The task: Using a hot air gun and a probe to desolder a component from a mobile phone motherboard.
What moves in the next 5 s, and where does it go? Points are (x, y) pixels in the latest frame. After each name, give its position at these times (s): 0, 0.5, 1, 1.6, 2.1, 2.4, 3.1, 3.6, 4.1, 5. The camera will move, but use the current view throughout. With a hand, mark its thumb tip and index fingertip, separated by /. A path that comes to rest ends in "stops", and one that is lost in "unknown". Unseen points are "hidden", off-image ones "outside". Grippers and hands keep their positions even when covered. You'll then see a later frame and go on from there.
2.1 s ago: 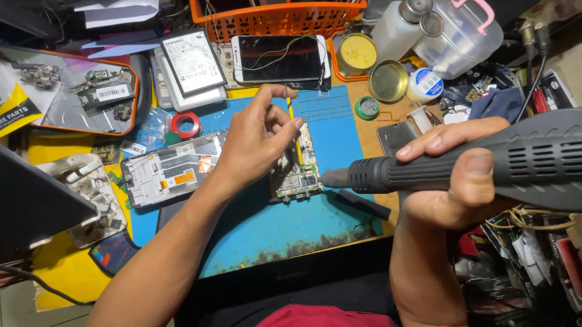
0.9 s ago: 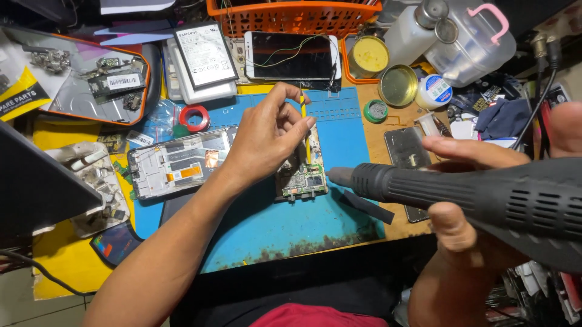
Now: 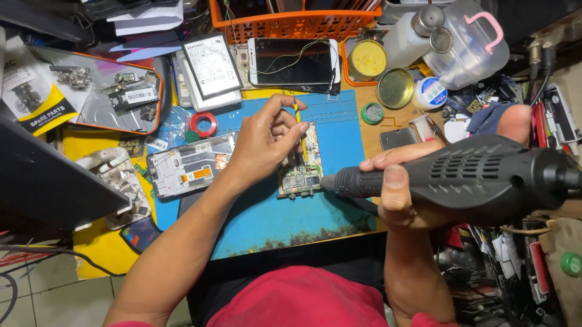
black hot air gun: (441, 180) (447, 181) (445, 178) (456, 181) (457, 180) (460, 181) (470, 187) (463, 181) (469, 187) (456, 175)
yellow-handled probe tool: (300, 130) (302, 128) (307, 135) (298, 127) (293, 127) (294, 127) (295, 125) (282, 123) (276, 164) (274, 171)
left hand: (304, 125)/(302, 107) (306, 129)/(308, 117) (313, 138)/(314, 129) (302, 127)/(303, 120) (300, 127)/(294, 122) (297, 128)/(298, 115) (300, 121)/(293, 118) (293, 120)/(281, 120) (284, 160)/(271, 163) (275, 168)/(265, 169)
right hand: (391, 166)/(386, 169) (391, 161)/(388, 164) (392, 164)/(388, 163) (408, 168)/(400, 166) (410, 166)/(401, 167) (412, 167)/(406, 167) (422, 174)/(410, 174) (417, 162)/(405, 165) (430, 170)/(418, 172) (424, 158)/(412, 164)

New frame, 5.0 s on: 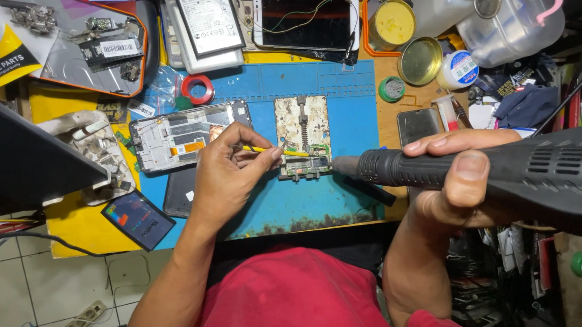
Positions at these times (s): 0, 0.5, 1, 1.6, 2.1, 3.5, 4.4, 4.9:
black hot air gun: (505, 174) (505, 174) (508, 176) (508, 175) (509, 172) (518, 185) stops
yellow-handled probe tool: (278, 152) (278, 152) (277, 151) (273, 153) (271, 154) (298, 109) (313, 111) (314, 110)
left hand: (280, 149)/(268, 149) (279, 149)/(268, 149) (279, 149)/(268, 148) (274, 150)/(263, 149) (273, 151)/(261, 151) (305, 102)/(288, 51) (320, 105)/(322, 59) (322, 106)/(323, 59)
right hand: (468, 151)/(447, 156) (469, 152)/(447, 157) (473, 154)/(450, 158) (473, 153)/(451, 157) (470, 149)/(447, 154) (478, 162)/(454, 167) stops

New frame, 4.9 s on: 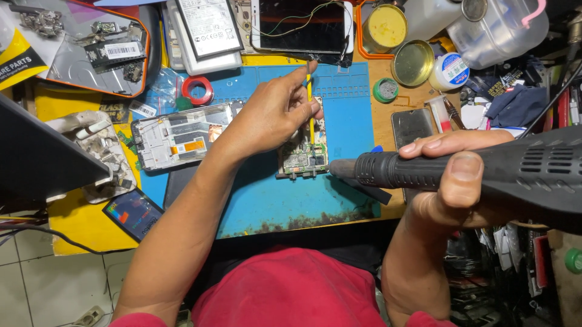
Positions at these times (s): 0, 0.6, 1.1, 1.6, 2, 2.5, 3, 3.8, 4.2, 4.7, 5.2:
black hot air gun: (498, 174) (498, 171) (496, 164) (494, 145) (475, 131) (471, 124) (480, 135) (475, 135) (495, 141) (502, 149) (498, 148)
yellow-handled probe tool: (310, 109) (312, 108) (310, 107) (311, 109) (312, 109) (313, 108) (312, 109) (310, 109) (311, 103) (302, 120) (286, 137)
left hand: (317, 105)/(319, 60) (319, 104)/(321, 63) (317, 102)/(320, 63) (318, 103)/(322, 69) (318, 104)/(325, 77) (320, 111)/(325, 75) (319, 113)/(326, 79) (316, 112)/(324, 80) (320, 107)/(308, 103) (316, 129)/(303, 124) (299, 140)/(288, 138)
right hand: (460, 152)/(440, 158) (461, 149)/(442, 155) (458, 142)/(439, 147) (454, 123)/(437, 134) (435, 110)/(417, 125) (431, 102)/(416, 123) (438, 117)/(422, 128) (434, 117)/(420, 129) (456, 120)/(439, 135) (464, 127)/(446, 141) (459, 128)/(441, 141)

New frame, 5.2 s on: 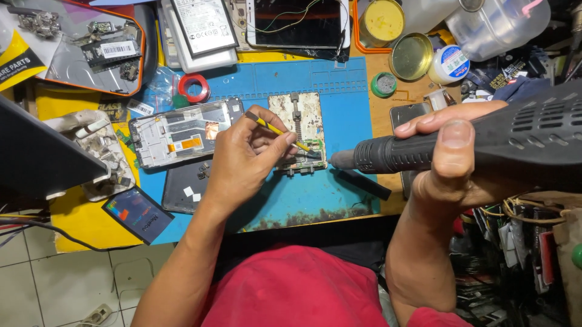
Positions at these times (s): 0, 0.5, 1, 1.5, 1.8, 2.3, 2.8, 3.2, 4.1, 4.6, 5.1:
black hot air gun: (491, 139) (488, 136) (484, 136) (481, 134) (480, 136) (459, 148) (444, 147) (445, 149) (447, 158) (448, 158) (457, 154)
yellow-handled probe tool: (281, 134) (275, 139) (275, 135) (272, 133) (261, 117) (273, 64) (281, 86) (279, 86) (277, 91) stops
left hand: (294, 136)/(283, 134) (286, 140)/(276, 137) (285, 137)/(273, 134) (281, 133)/(269, 131) (273, 114)/(264, 112) (276, 77)/(263, 52) (281, 90)/(271, 75) (280, 90)/(271, 72) (275, 93)/(270, 79) stops
right hand: (451, 119)/(434, 134) (448, 118)/(433, 132) (447, 117)/(430, 133) (445, 115)/(429, 127) (443, 116)/(425, 129) (409, 120)/(412, 138) (396, 122)/(401, 135) (397, 125)/(397, 142) (401, 127)/(396, 145) (398, 127)/(395, 146) (410, 125)/(408, 145)

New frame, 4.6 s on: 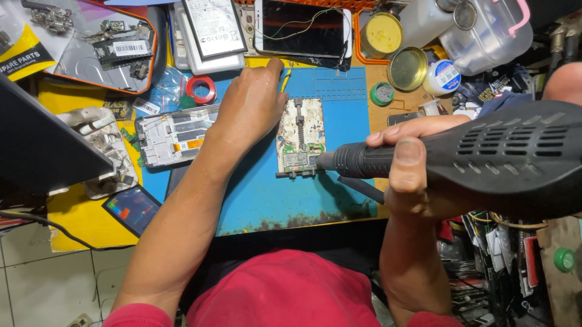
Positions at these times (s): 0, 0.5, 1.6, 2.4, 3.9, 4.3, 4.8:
black hot air gun: (451, 158) (459, 155) (451, 152) (445, 154) (479, 165) (460, 158) (467, 161)
left hand: (278, 96)/(274, 83) (279, 96)/(274, 82) (279, 97)/(272, 84) (280, 97)/(274, 83) (280, 96)/(276, 70) stops
right hand: (406, 129)/(401, 147) (416, 127)/(413, 147) (410, 124)/(414, 139) (404, 127)/(400, 148) (422, 139)/(412, 148) (401, 133)/(392, 149) (421, 134)/(410, 148)

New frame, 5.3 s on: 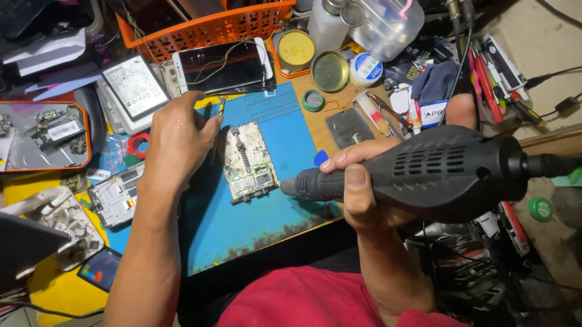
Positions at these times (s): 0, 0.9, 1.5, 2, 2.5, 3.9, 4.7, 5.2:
black hot air gun: (407, 174) (518, 252) (520, 245) (518, 238) (513, 232) (510, 231) stops
metal tweezers: hidden hidden (442, 132) (334, 103) stops
left hand: (216, 118)/(202, 96) (417, 166)/(403, 166) (417, 130)/(421, 131) (339, 105)/(334, 107) (339, 107)/(337, 106) (340, 107)/(336, 106) (336, 111)/(334, 108) (339, 112)/(338, 109)
right hand: (352, 165)/(346, 166) (501, 255)/(460, 234) (501, 244)/(459, 224) (501, 238)/(463, 220) (502, 233)/(462, 218) (499, 231)/(460, 217) stops

